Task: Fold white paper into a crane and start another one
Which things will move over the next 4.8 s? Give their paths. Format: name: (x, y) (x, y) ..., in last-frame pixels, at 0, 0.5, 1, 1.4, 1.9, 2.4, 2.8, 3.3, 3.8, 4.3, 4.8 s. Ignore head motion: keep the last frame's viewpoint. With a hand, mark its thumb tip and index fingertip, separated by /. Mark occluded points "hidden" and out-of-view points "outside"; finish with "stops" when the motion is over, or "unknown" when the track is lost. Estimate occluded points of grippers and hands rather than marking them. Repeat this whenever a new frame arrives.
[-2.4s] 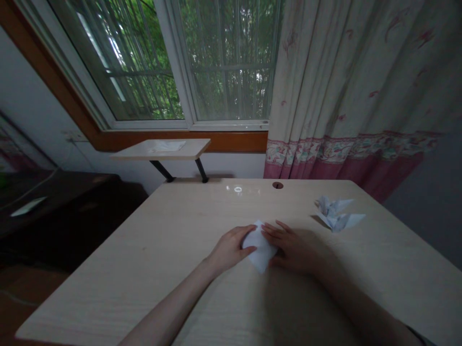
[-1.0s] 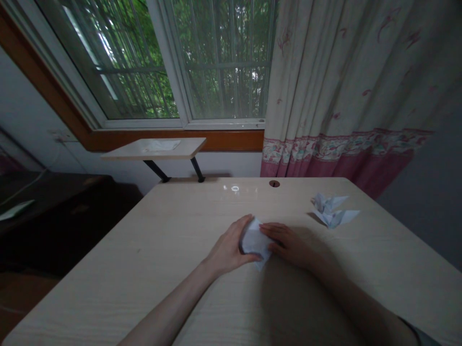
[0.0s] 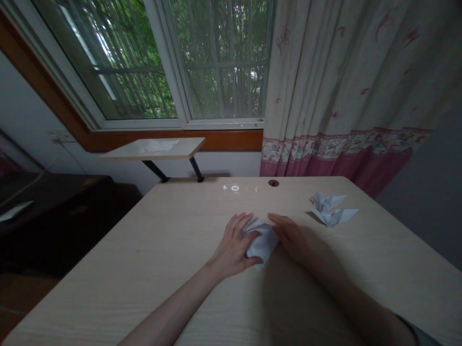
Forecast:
left hand: (263, 264)/(260, 235) (260, 262)/(258, 222) (259, 262)/(256, 220) (260, 262)/(255, 219) (262, 262)/(255, 218) (263, 260)/(255, 217) (245, 229)/(241, 211) (241, 223)/(244, 224) (249, 230)/(245, 226) (247, 232)/(247, 222) (242, 226)/(247, 229)
right hand: (277, 228)/(269, 217) (278, 223)/(270, 216) (274, 227)/(264, 223) (271, 227)/(265, 222) (265, 225)/(264, 225) (265, 224)/(267, 226) (267, 223)/(267, 226) (268, 223)/(268, 227) (265, 225)/(267, 228) (264, 228)/(263, 225) (270, 229)/(262, 231)

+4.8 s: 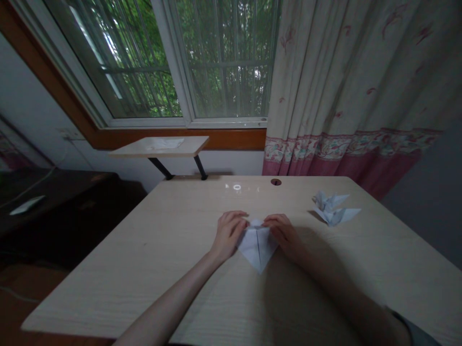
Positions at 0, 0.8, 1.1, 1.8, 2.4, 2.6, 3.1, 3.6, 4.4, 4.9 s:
left hand: (244, 222)/(249, 226) (252, 237)/(256, 235) (253, 235)/(257, 232) (260, 257)/(258, 227) (262, 268)/(260, 227) (261, 260)/(259, 228) (252, 239)/(256, 226) (251, 237)/(255, 227) (244, 241)/(255, 228) (244, 238)/(255, 229)
right hand: (272, 226)/(263, 228) (265, 241)/(256, 235) (264, 239)/(255, 231) (264, 234)/(256, 231) (264, 234)/(257, 232) (265, 234)/(257, 230) (268, 235)/(258, 227) (258, 254)/(256, 226) (258, 262)/(256, 228) (264, 245)/(262, 233)

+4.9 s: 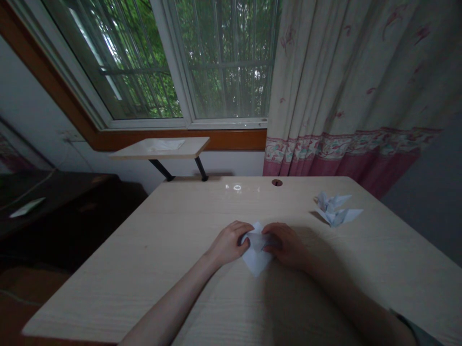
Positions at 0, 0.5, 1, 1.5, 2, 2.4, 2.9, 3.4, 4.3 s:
partly folded white origami paper: (256, 247) (257, 247) (258, 245) (258, 243) (258, 245) (259, 245) (259, 245) (259, 239) (256, 234)
left hand: (245, 240)/(256, 230) (247, 231)/(252, 222) (246, 229)/(250, 226) (249, 233)/(254, 228) (252, 238)/(254, 231) (255, 241)/(253, 236) (264, 261)/(254, 236) (253, 240)/(254, 230) (251, 242)/(256, 235)
right hand: (266, 246)/(264, 234) (272, 234)/(268, 230) (273, 232)/(265, 227) (270, 234)/(261, 221) (268, 237)/(261, 224) (268, 237)/(258, 224) (268, 237)/(257, 227) (272, 232)/(264, 224) (273, 238)/(261, 233)

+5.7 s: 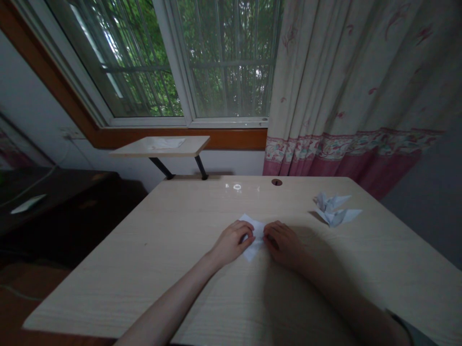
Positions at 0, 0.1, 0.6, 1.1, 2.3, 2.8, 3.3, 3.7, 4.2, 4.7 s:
left hand: (253, 237)/(254, 241) (253, 236)/(252, 240) (253, 235)/(253, 235) (256, 235)/(254, 235) (253, 239)/(256, 236) (251, 237)/(258, 237) (243, 233)/(255, 234) (256, 243)/(255, 239) (259, 252)/(257, 237) (255, 247)/(259, 234)
right hand: (269, 237)/(265, 239) (268, 236)/(265, 239) (268, 235)/(265, 236) (268, 233)/(264, 235) (273, 233)/(262, 230) (272, 237)/(259, 230) (269, 238)/(257, 232) (270, 239)/(261, 235) stops

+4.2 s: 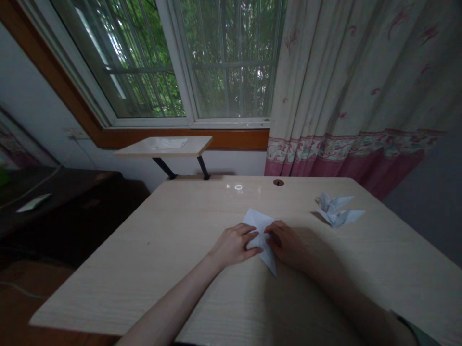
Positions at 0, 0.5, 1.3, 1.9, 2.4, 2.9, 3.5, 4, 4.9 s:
left hand: (261, 252)/(259, 237) (257, 248)/(261, 234) (243, 233)/(257, 232) (258, 246)/(260, 234) (256, 242)/(261, 237) (254, 241)/(261, 238) (255, 241)/(262, 235) (261, 238)/(263, 235) (256, 242)/(260, 234)

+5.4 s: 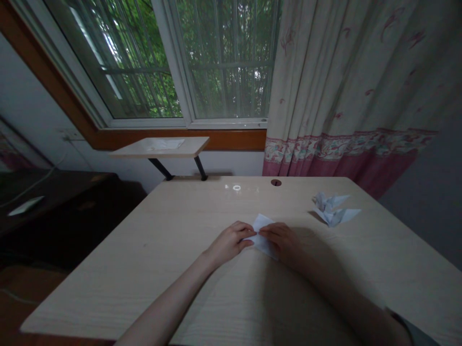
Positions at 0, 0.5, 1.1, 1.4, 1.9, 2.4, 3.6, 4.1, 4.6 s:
left hand: (254, 243)/(259, 236) (253, 244)/(258, 236) (253, 243)/(258, 236) (255, 247)/(255, 236) (255, 247)/(251, 243) (250, 241)/(254, 237) (249, 230)/(253, 228) stops
right hand: (273, 240)/(259, 237) (270, 243)/(256, 235) (270, 245)/(254, 236) (270, 244)/(255, 236) (271, 244)/(257, 236) (270, 242)/(256, 235) (278, 233)/(276, 216) (276, 233)/(268, 221) (271, 236)/(260, 229)

